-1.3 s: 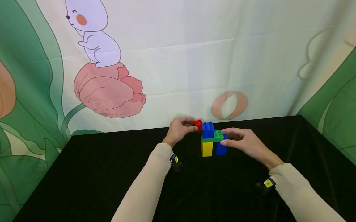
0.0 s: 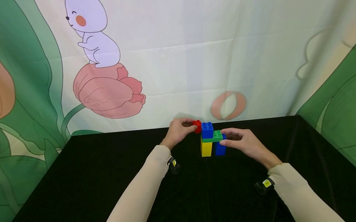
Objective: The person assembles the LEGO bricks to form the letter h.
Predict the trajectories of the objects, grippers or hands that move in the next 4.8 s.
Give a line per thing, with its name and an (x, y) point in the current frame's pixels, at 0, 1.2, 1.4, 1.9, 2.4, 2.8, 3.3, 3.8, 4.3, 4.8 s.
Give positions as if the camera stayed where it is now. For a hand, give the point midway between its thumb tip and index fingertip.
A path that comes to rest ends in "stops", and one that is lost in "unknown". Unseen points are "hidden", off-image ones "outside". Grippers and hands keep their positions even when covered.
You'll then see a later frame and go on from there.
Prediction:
red LEGO brick: (197, 126) (198, 115) (200, 116) (203, 115) (206, 117) (207, 119) stops
left hand: (195, 124) (193, 112) (195, 112) (196, 111) (200, 113) (201, 115) (202, 115) stops

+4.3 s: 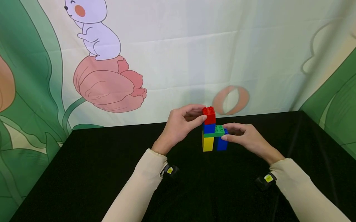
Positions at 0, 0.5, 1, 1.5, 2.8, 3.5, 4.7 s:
red LEGO brick: (209, 115) (209, 115) (209, 115) (210, 116) (210, 116) (209, 115) (201, 104)
yellow, green and blue LEGO assembly: (214, 135) (214, 135) (214, 135) (214, 135) (214, 135) (214, 134) (208, 130)
left hand: (204, 112) (204, 113) (204, 113) (205, 113) (203, 126) (201, 131) (196, 125)

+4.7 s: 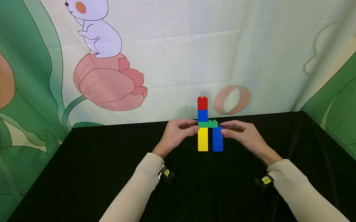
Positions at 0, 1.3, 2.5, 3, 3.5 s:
red LEGO brick: (202, 104) (195, 111) (195, 114) (194, 114) (194, 117)
yellow, green and blue LEGO assembly: (209, 129) (204, 132) (202, 134) stops
left hand: (197, 124) (193, 127) (191, 130) stops
right hand: (219, 127) (214, 130) (212, 132) stops

